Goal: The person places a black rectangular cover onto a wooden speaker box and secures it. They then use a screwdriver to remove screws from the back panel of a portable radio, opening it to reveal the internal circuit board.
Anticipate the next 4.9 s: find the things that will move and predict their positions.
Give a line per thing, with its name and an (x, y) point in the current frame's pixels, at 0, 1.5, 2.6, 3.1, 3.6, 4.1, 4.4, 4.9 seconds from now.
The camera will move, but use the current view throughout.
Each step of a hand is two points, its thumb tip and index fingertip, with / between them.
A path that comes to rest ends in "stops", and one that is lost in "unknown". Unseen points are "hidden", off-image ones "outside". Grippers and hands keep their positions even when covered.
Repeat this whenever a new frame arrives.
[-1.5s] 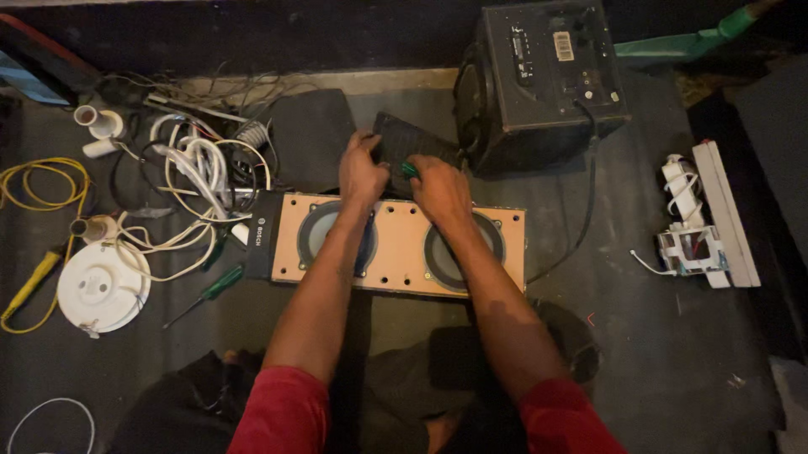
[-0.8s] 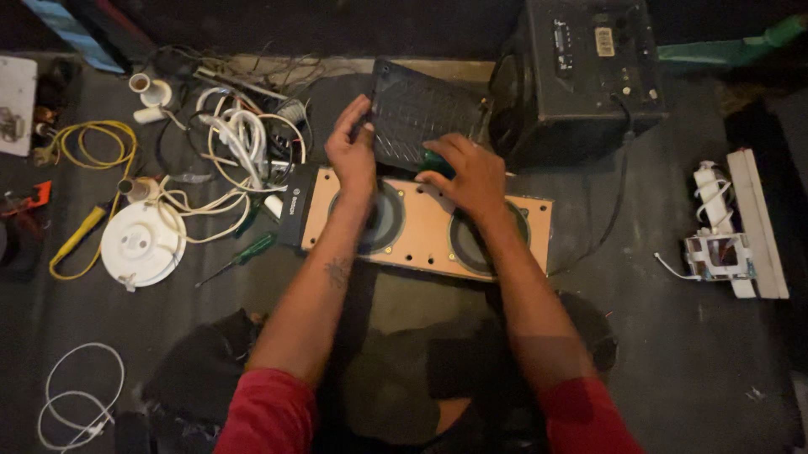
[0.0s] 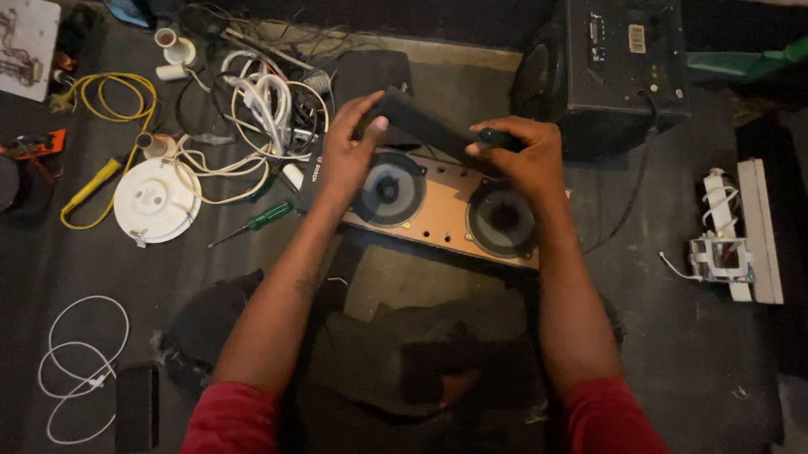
black rectangular speaker cover: (436, 131) (387, 174) (385, 183) (390, 182) (387, 182) (387, 183) (383, 183) (395, 186)
green-handled screwdriver: (497, 137) (445, 149) (442, 149) (440, 158) (441, 167) (445, 169) (443, 176) (469, 142)
left hand: (384, 123)/(379, 97) (335, 152)/(320, 153) (337, 170)/(324, 161) (344, 174)/(323, 167) (390, 240)/(410, 159) (371, 244)/(398, 154) (380, 239)/(392, 158) (393, 154)/(387, 128)
right hand: (473, 153)/(478, 131) (432, 159)/(445, 137) (430, 172)/(440, 142) (434, 199)/(440, 152) (432, 201)/(443, 162) (433, 208)/(439, 154) (429, 208)/(435, 146) (452, 155)/(458, 141)

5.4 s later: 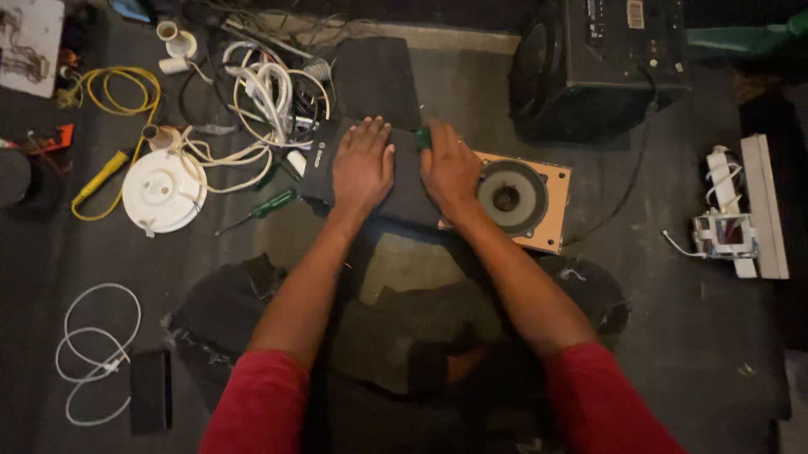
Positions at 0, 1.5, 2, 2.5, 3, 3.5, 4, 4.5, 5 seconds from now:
black rectangular speaker cover: (389, 174) (395, 175) (398, 170) (404, 155) (399, 152) (403, 158) (398, 166) stops
green-handled screwdriver: (423, 136) (465, 142) (445, 177) (469, 148) (478, 153) (471, 154) (461, 160) (453, 162) (459, 158)
left hand: (390, 147)/(386, 123) (348, 144)/(331, 131) (353, 140)/(332, 138) (348, 134)/(334, 143) (346, 117)/(349, 125) (354, 148)/(336, 147) (351, 163)/(328, 150) (351, 158)/(325, 144) (351, 156)/(329, 144)
right hand: (423, 147)/(428, 118) (443, 151)/(455, 149) (430, 190)/(456, 181) (439, 151)/(442, 150) (454, 143)/(452, 148) (440, 165)/(461, 147) (431, 179)/(465, 143) (428, 183)/(465, 152) (435, 175)/(467, 146)

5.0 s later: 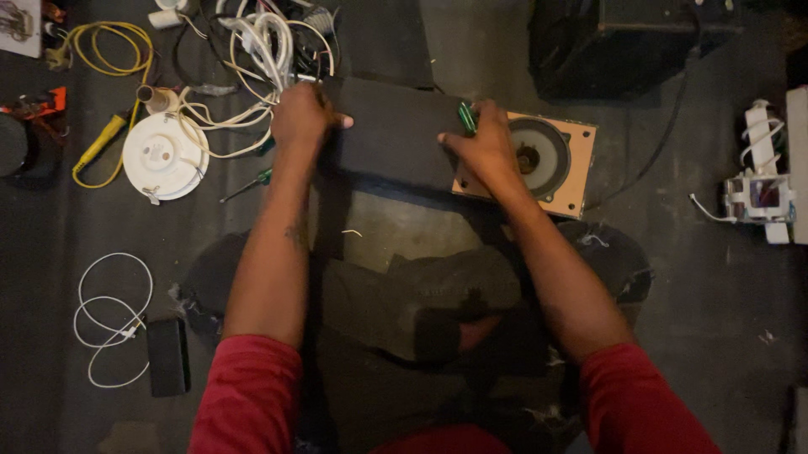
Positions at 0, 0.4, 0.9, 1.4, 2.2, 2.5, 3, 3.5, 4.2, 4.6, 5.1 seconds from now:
black rectangular speaker cover: (384, 38) (384, 38) (384, 38) (384, 38) (371, 19) (370, 21) (372, 9) (413, 58) (455, 86) (457, 97) (496, 130)
green-handled screwdriver: (467, 120) (456, 102) outside (417, 66) (404, 82) (402, 87) (417, 52) (455, 81) (527, 96) (553, 99) (573, 118)
left hand: (347, 118)/(323, 105) (370, 80)/(350, 30) (370, 90)/(356, 75) (387, 91)/(364, 60) (379, 74)/(355, 71) (380, 81)/(355, 64) (393, 82)/(363, 52) (434, 76)/(397, 38) (394, 100)/(381, 49) (384, 107)/(376, 45) (433, 116)/(432, 60)
right hand: (441, 139)/(477, 106) (439, 117)/(464, 80) (451, 20)/(461, 1) (422, 79)/(428, 59) (415, 82)/(422, 76) (406, 84)/(417, 82) (414, 69)/(425, 63) (452, 97)/(473, 54) (515, 108)/(514, 102) (542, 111)/(541, 106) (555, 127)/(560, 130)

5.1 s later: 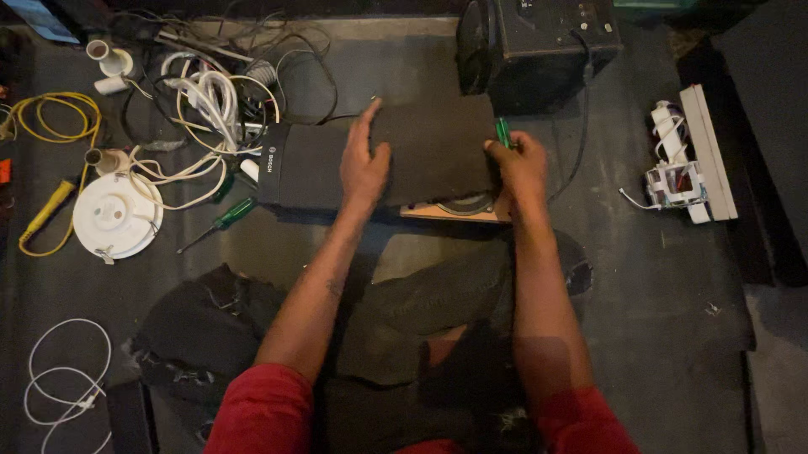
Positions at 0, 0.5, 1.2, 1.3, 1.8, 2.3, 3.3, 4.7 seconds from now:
black rectangular speaker cover: (434, 150) (444, 157) (460, 172) (460, 170) (462, 173) (459, 177) (452, 171) (460, 170)
green-handled screwdriver: (502, 134) (512, 142) (528, 145) (526, 142) (533, 147) (528, 153) (463, 144) (478, 116)
left hand: (381, 147)/(373, 101) (399, 143)/(381, 107) (428, 157)/(408, 133) (428, 156)/(409, 133) (422, 159)/(412, 138) (414, 157)/(409, 136) (428, 156)/(422, 129) (445, 117)/(433, 68)
right hand: (489, 142)/(494, 145) (500, 149)/(508, 146) (516, 145)/(535, 165) (516, 147)/(532, 163) (524, 147)/(541, 162) (518, 158)/(538, 161) (469, 153)/(475, 138) (483, 134)/(495, 117)

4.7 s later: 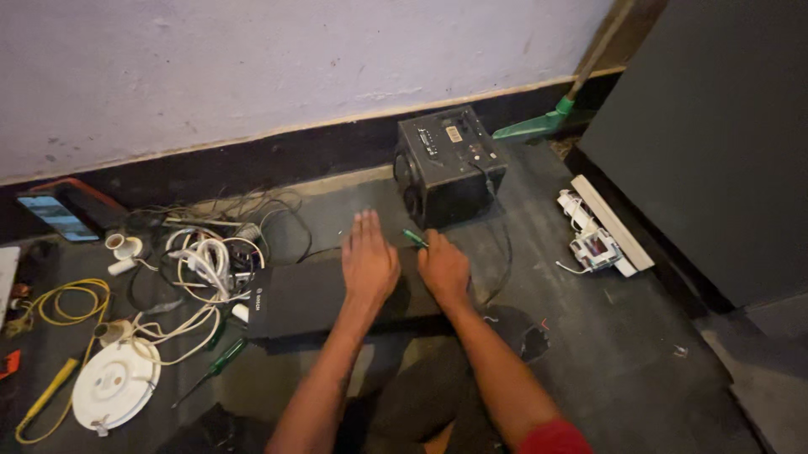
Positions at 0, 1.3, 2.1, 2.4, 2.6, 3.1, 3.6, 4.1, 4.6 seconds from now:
green-handled screwdriver: (415, 238) (419, 225) (420, 230) (424, 229) (423, 227) (420, 228) (446, 214) (436, 211) (430, 216)
left hand: (386, 244)/(370, 212) (400, 267)/(374, 246) (391, 217)/(366, 192) (405, 264)/(383, 245) (405, 261)/(383, 247) (395, 263)/(379, 246) (393, 280)/(380, 256) (346, 273)/(352, 265) (359, 244)/(368, 267)
right hand: (422, 250)/(428, 237) (432, 236)/(437, 230) (434, 239)/(437, 232) (435, 240)/(441, 237) (433, 240)/(441, 237) (432, 241)/(439, 238) (429, 219)/(429, 210) (433, 220)/(424, 228) (419, 221)/(425, 235)

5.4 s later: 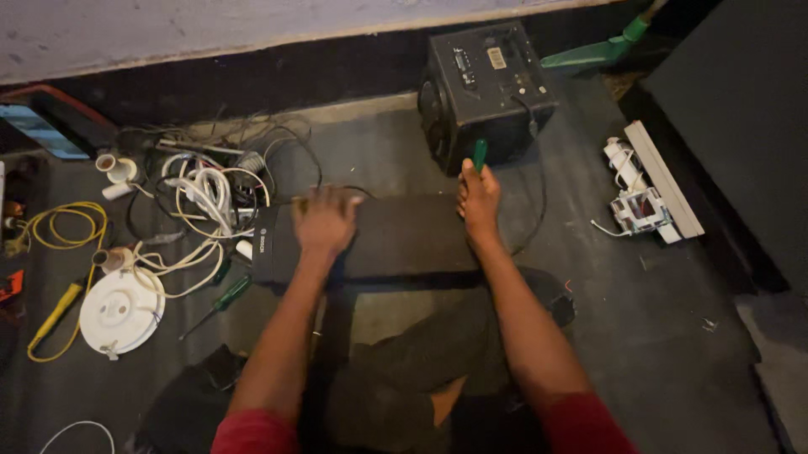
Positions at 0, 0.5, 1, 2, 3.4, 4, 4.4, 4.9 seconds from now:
black rectangular speaker cover: (324, 241) (324, 241) (324, 241) (324, 241) (324, 241) (332, 196) (333, 166) (339, 165)
black rectangular speaker cover: (429, 236) (426, 234) (422, 233) (432, 232) (426, 234) (423, 237) (393, 251) (395, 247)
long wooden speaker box: (371, 242) (371, 242) (371, 242) (371, 242) (371, 242) (375, 218) (366, 215) (369, 213)
green-handled screwdriver: (480, 156) (474, 154) (457, 157) (497, 150) (414, 175) (439, 171) (418, 191) (420, 176)
left hand: (357, 199)/(338, 185) (402, 228)/(388, 198) (408, 220)/(392, 190) (453, 207)/(431, 186) (411, 264)/(384, 237) (397, 244)/(386, 214) (339, 217)/(315, 196) (350, 216)/(319, 202)
right hand: (468, 161)/(465, 179) (463, 161)/(462, 178) (444, 162)/(454, 182) (477, 146)/(475, 160) (430, 188)/(439, 184) (447, 184)/(458, 184) (418, 203)/(427, 205) (420, 191)/(414, 202)

